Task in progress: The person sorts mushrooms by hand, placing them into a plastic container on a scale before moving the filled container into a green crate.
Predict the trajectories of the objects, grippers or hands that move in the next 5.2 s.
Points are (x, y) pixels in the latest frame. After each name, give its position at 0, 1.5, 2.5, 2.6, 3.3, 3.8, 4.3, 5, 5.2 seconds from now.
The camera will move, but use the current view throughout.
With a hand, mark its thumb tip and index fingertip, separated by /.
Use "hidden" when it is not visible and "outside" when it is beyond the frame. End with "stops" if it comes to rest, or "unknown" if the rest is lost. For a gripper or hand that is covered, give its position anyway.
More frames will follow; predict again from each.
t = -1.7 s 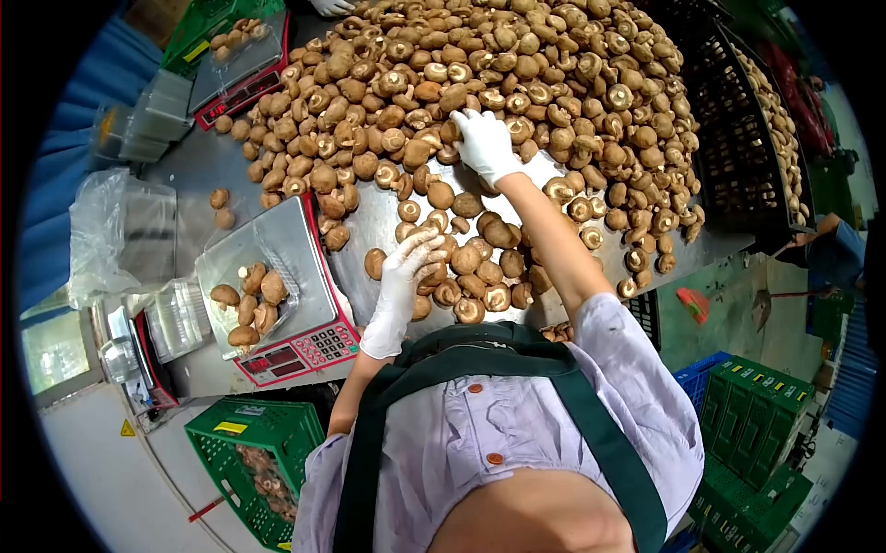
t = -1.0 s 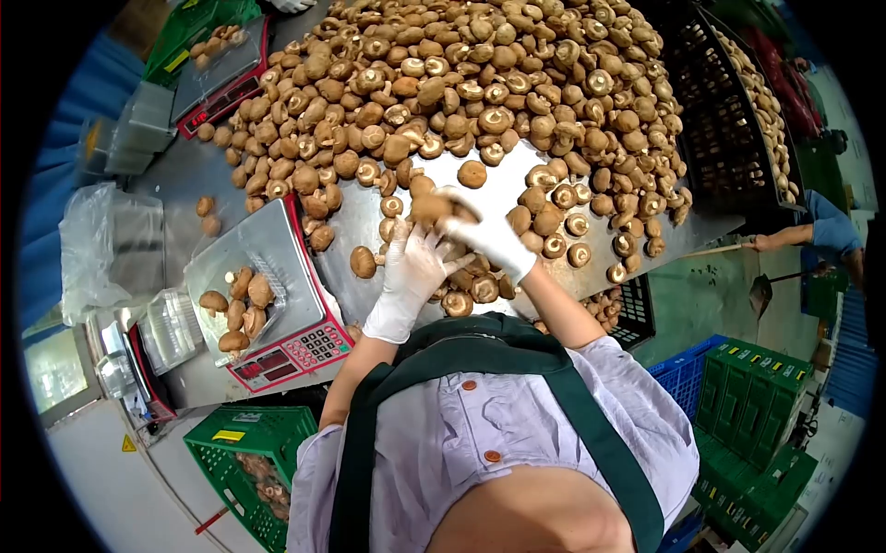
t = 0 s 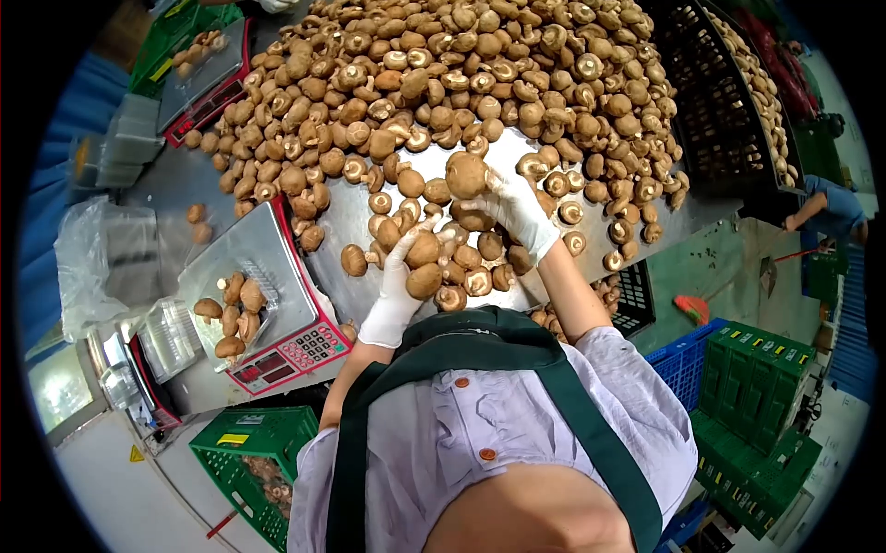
clear plastic clamshell container: (233, 310) (233, 310) (233, 310) (233, 310) (233, 310) (234, 301) (246, 298) (251, 295) (264, 342)
pair of brown mushrooms: (468, 188) (377, 258) hidden hidden hidden hidden hidden hidden hidden
pair of brown mushrooms: (424, 264) (342, 264) hidden hidden hidden hidden hidden hidden hidden
left hand: (412, 233)/(441, 225) (323, 262)/(329, 240) (179, 348)/(175, 328) (168, 358)/(171, 339) (160, 349)/(162, 335) (152, 288)/(162, 268) (228, 360)/(218, 348) (237, 357)/(226, 349) (219, 354)/(200, 348)
right hand: (488, 175)/(473, 162) (376, 263)/(369, 237) (237, 273)/(230, 239) (245, 260)/(243, 223) (274, 239)/(274, 222) (240, 238)/(239, 225) (267, 290)/(272, 279) (283, 298)/(278, 289) (277, 290)/(252, 292)

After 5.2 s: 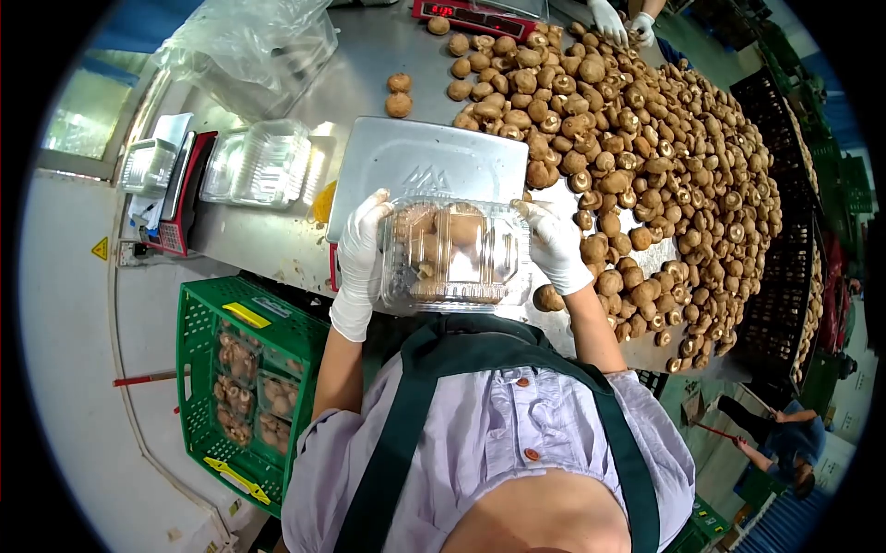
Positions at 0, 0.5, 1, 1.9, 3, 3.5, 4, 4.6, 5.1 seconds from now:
clear plastic clamshell container: (451, 254) (446, 252) (453, 250) (459, 206) (459, 202) (445, 201) (465, 191) (453, 187) (453, 187)
brown shiitake mushroom: hidden hidden hidden hidden hidden hidden (510, 142) (607, 247) hidden
left hand: (389, 227)/(384, 205) (387, 236)/(381, 210) (392, 231)/(385, 208) (428, 252)/(396, 230) (405, 184)/(387, 152) (414, 186)/(413, 171) (421, 186)/(418, 169) (473, 229)/(477, 179) (448, 209)/(463, 173)
right hand: (527, 226)/(521, 210) (528, 235)/(516, 221) (523, 233)/(520, 224) (532, 224)/(530, 217) (503, 207)/(500, 193) (463, 209)/(456, 191) (539, 137)/(503, 131) (619, 251)/(612, 244) (651, 364)/(656, 370)

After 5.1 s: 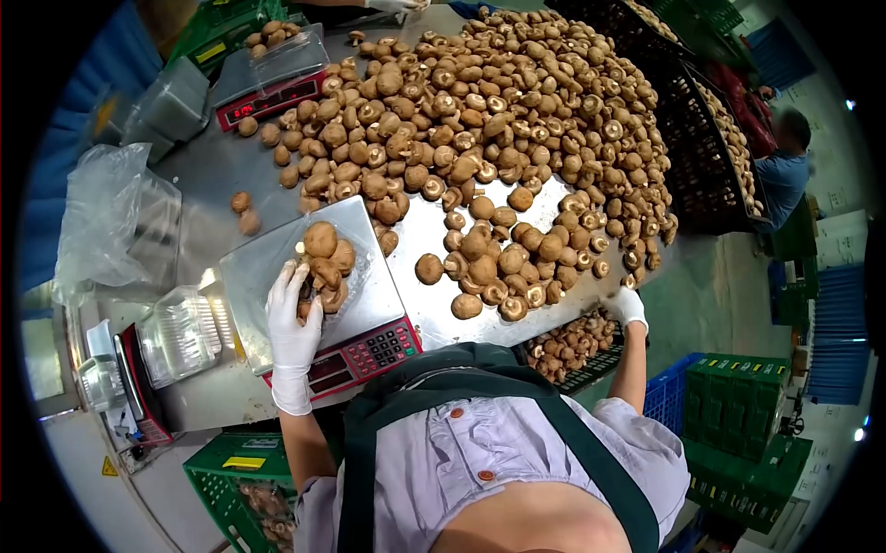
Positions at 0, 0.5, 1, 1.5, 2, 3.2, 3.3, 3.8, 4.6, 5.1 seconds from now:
small brown shiitake mushroom: hidden (412, 175) (451, 185) (439, 200) (425, 217) (409, 215) (410, 218) (385, 231) (390, 253) (352, 331)
large brown shiitake mushroom: hidden hidden hidden (371, 183) (394, 197) (298, 288) (298, 288) (298, 288) (303, 288) (311, 283)
left hand: (313, 303)/(304, 268) (287, 313)/(279, 292) (275, 305)/(271, 287) (274, 311)/(269, 297) (273, 308)/(269, 293) (222, 365)/(215, 358) (223, 363)/(214, 355) (243, 319)/(228, 306) (303, 340)/(269, 331) (307, 345)/(297, 337)
right hand: (602, 299)/(611, 300) (409, 186)/(419, 169) (464, 181)/(446, 177) (371, 196)/(370, 172) (410, 178)/(385, 183) (407, 193)/(389, 191) (409, 200)/(390, 200) (377, 224)/(358, 215) (368, 254)/(368, 249) (385, 270)/(382, 266)

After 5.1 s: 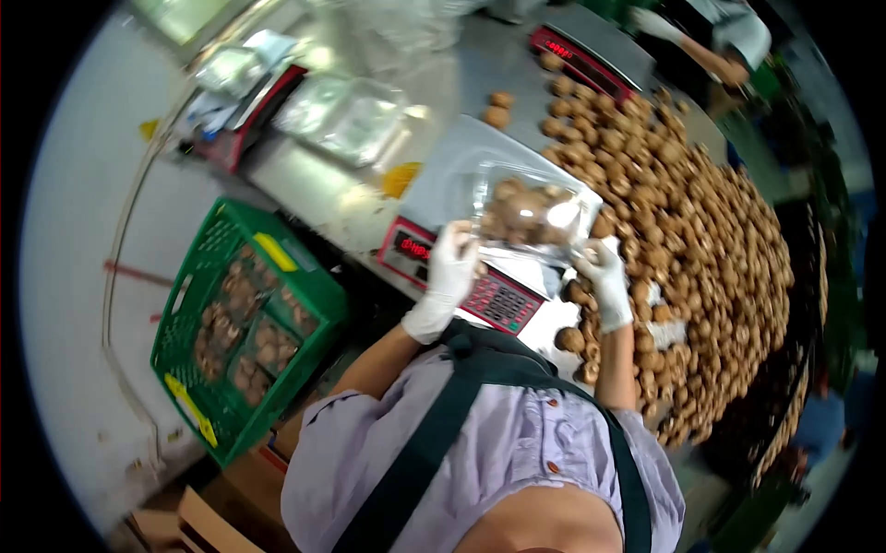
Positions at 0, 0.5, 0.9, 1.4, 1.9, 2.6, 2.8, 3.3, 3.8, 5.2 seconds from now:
clear plastic clamshell container: (529, 214) (384, 225) (206, 346) (202, 350) hidden hidden hidden hidden hidden hidden
clear plastic clamshell container: hidden hidden hidden hidden (346, 119) (395, 106) (515, 217) (566, 243) stops
small brown shiitake mushroom: (532, 274) (448, 294) (456, 291) (483, 287) (531, 308) (545, 355) (563, 356) hidden hidden hidden
large brown shiitake mushroom: (523, 210) (351, 229) hidden hidden hidden hidden hidden hidden hidden hidden
handful of brown mushrooms: hidden hidden hidden hidden hidden hidden hidden (635, 349) (662, 372) (642, 353)
left hand: (477, 243)/(474, 229) (329, 261)/(334, 228) (193, 354)/(175, 365) (207, 357)/(198, 353) (383, 132)/(373, 118) (422, 142)/(407, 131) (504, 252)/(505, 239) (603, 323)/(615, 308) (603, 342)/(627, 331) (636, 317)/(636, 332)
right hand: (577, 262)/(578, 258) (430, 301)/(428, 282) (449, 293)/(441, 287) (477, 281)/(469, 281) (526, 310)/(519, 306) (540, 356)/(536, 349) (561, 359)/(557, 353) (627, 351)/(639, 340) (665, 379)/(658, 365) (646, 358)/(649, 342)

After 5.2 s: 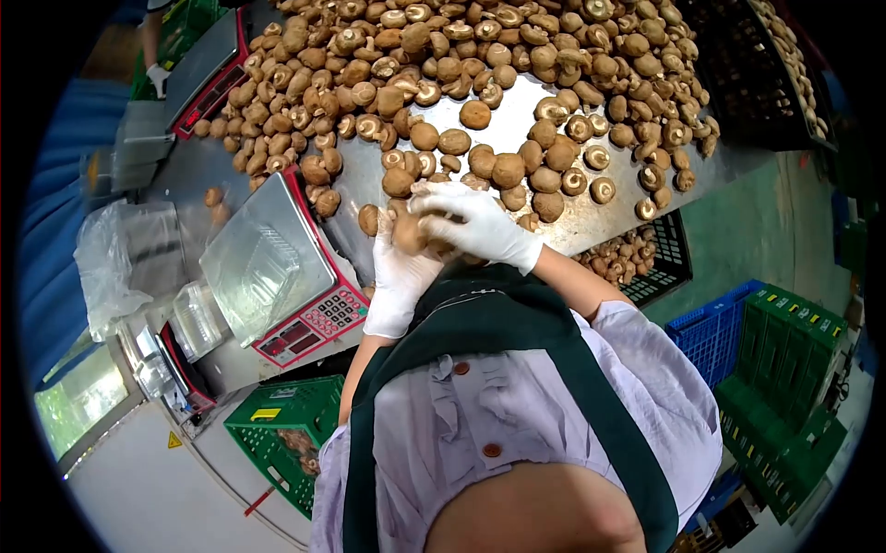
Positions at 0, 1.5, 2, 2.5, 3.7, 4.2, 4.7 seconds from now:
handful of brown mushrooms: (415, 232) (335, 252) (243, 279) (246, 300) stops
pale-gilled shiitake mushroom: hidden (488, 209) (484, 209) (475, 206) (447, 186) (448, 192) (437, 206)
left hand: (377, 209)/(423, 198) (309, 261)/(320, 216) (249, 276)/(229, 272) (407, 197)/(395, 164) (386, 212)/(373, 191) (380, 219)/(368, 208) (346, 218)/(347, 200)
right hand: (427, 228)/(418, 206) (501, 203)/(504, 201) (490, 212)/(489, 200) (481, 203)/(474, 192) (463, 178)/(447, 182) (459, 190)/(446, 189) (441, 221)/(445, 188)

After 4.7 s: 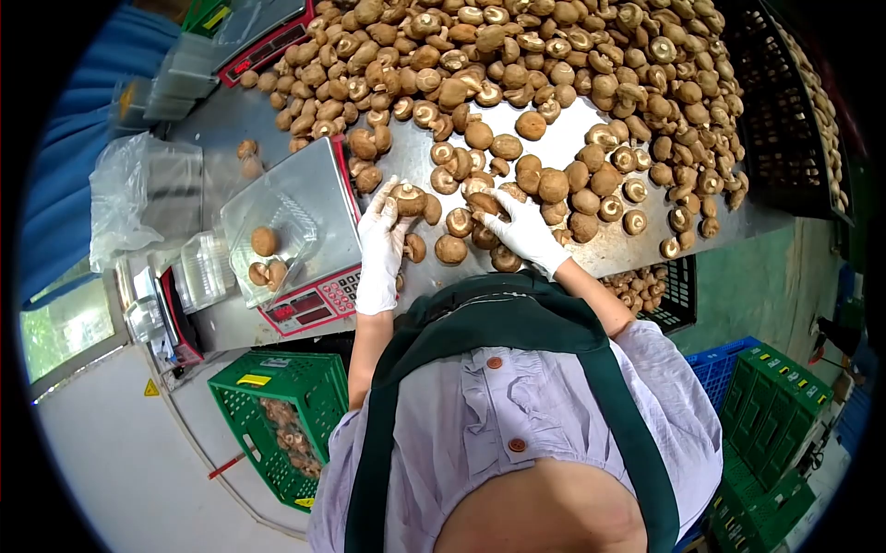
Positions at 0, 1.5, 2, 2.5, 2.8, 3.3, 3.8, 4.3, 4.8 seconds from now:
brown shiitake mushroom: (407, 200) (434, 193) (466, 238) (495, 253) (492, 256) (488, 232) (495, 230) (490, 231) (501, 236)
brown shiitake mushroom: hidden (550, 188) (572, 195) (562, 200) (537, 219) (526, 239) hidden hidden hidden
brown shiitake mushroom: hidden hidden hidden hidden hidden hidden (581, 171) (577, 181) (528, 192)
left hand: (392, 197)/(395, 180) (409, 191)/(449, 182) (469, 205)/(483, 210) (510, 232)/(518, 201) (512, 234)/(512, 217) (502, 229)/(500, 206) (501, 230)/(502, 207) (503, 217)/(504, 192) (520, 204)/(518, 179)
right hand: (483, 219)/(492, 189) (544, 204)/(552, 169) (586, 208)/(575, 175) (587, 202)/(556, 185) (556, 217)/(555, 192) (541, 224)/(545, 211) (572, 191)/(574, 168) (601, 186)/(583, 178) (581, 219)/(574, 212)

